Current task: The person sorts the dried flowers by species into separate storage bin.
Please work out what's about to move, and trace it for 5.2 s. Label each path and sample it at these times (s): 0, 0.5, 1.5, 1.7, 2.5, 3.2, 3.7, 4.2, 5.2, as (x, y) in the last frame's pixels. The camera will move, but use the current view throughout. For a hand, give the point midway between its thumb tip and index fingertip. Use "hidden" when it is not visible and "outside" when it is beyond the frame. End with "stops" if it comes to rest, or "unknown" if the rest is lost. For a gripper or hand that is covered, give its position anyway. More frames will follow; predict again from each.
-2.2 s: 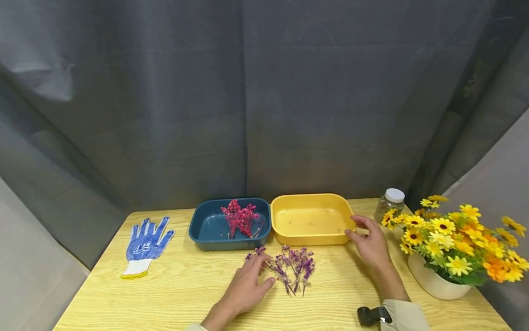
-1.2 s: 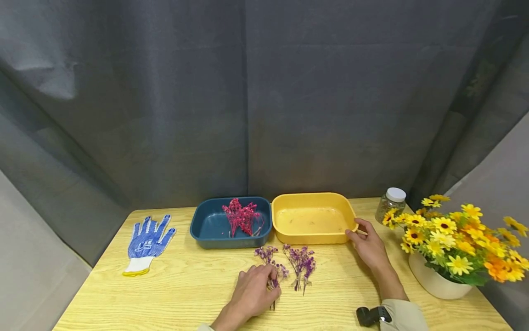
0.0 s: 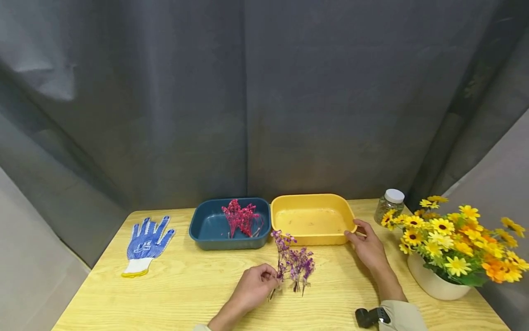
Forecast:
purple dried flower sprig: (282, 252) (282, 232) (289, 202) (292, 202) (294, 219) stops
left hand: (287, 277) (293, 257) (298, 215) (300, 213) (300, 226) (296, 247) (300, 261) (303, 269) (290, 267)

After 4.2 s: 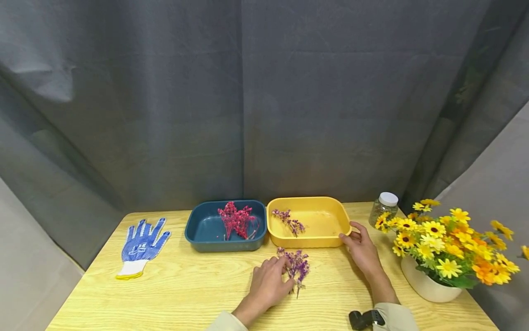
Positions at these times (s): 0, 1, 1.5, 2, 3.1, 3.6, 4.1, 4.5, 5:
branching purple dried flower sprig: (293, 263) (290, 265) (292, 263) (293, 256) (300, 263) (301, 263) (296, 253) (293, 231) (292, 214)
left hand: (298, 271) (285, 269) (290, 275) (295, 272) (298, 275) (298, 273) (298, 265) (298, 246) (298, 222)

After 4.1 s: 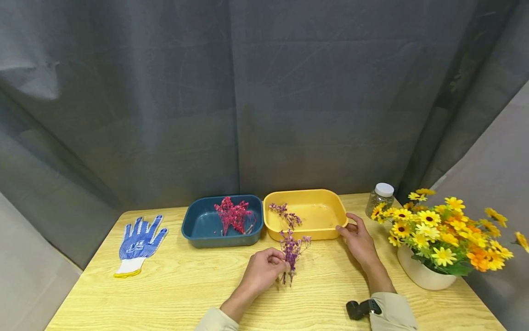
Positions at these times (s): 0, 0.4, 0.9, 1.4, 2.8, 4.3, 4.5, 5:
branching purple dried flower sprig: (293, 246) (290, 226) (288, 208) (288, 214) stops
small purple dried flower sprig: (292, 265) (292, 265) (292, 265) (292, 265) (292, 265) (293, 259) (295, 258) (297, 250)
left hand: (295, 259) (295, 239) (294, 216) (295, 206) (296, 245) (296, 261) (298, 258) (300, 249)

